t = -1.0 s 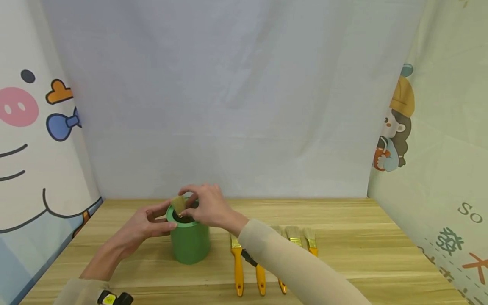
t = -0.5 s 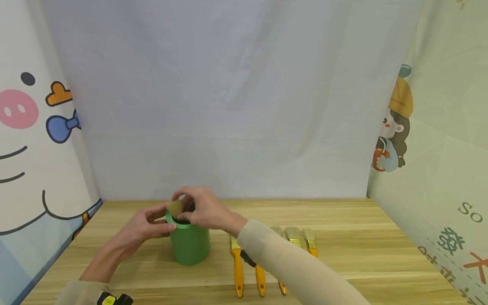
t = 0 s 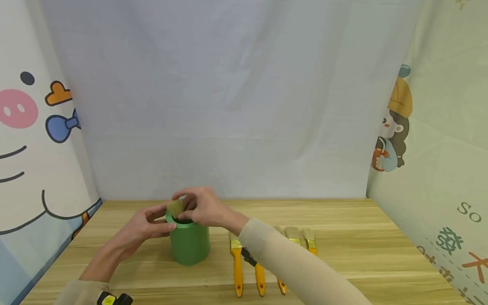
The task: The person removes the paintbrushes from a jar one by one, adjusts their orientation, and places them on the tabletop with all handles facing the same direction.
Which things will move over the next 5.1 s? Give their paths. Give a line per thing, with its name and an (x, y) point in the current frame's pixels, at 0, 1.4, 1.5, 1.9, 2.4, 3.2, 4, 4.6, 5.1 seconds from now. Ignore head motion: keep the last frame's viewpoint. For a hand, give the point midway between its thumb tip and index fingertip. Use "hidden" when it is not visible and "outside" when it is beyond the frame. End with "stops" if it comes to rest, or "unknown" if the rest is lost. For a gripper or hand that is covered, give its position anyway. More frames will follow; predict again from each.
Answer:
small paintbrush with orange handle: (178, 213) (193, 191) (195, 187) (206, 179) (239, 197) (267, 229) (310, 238) (331, 251) (331, 254)
right hand: (177, 206) (194, 165) (196, 163) (209, 154) (237, 171) (262, 200) (302, 207) (319, 220) (319, 225)

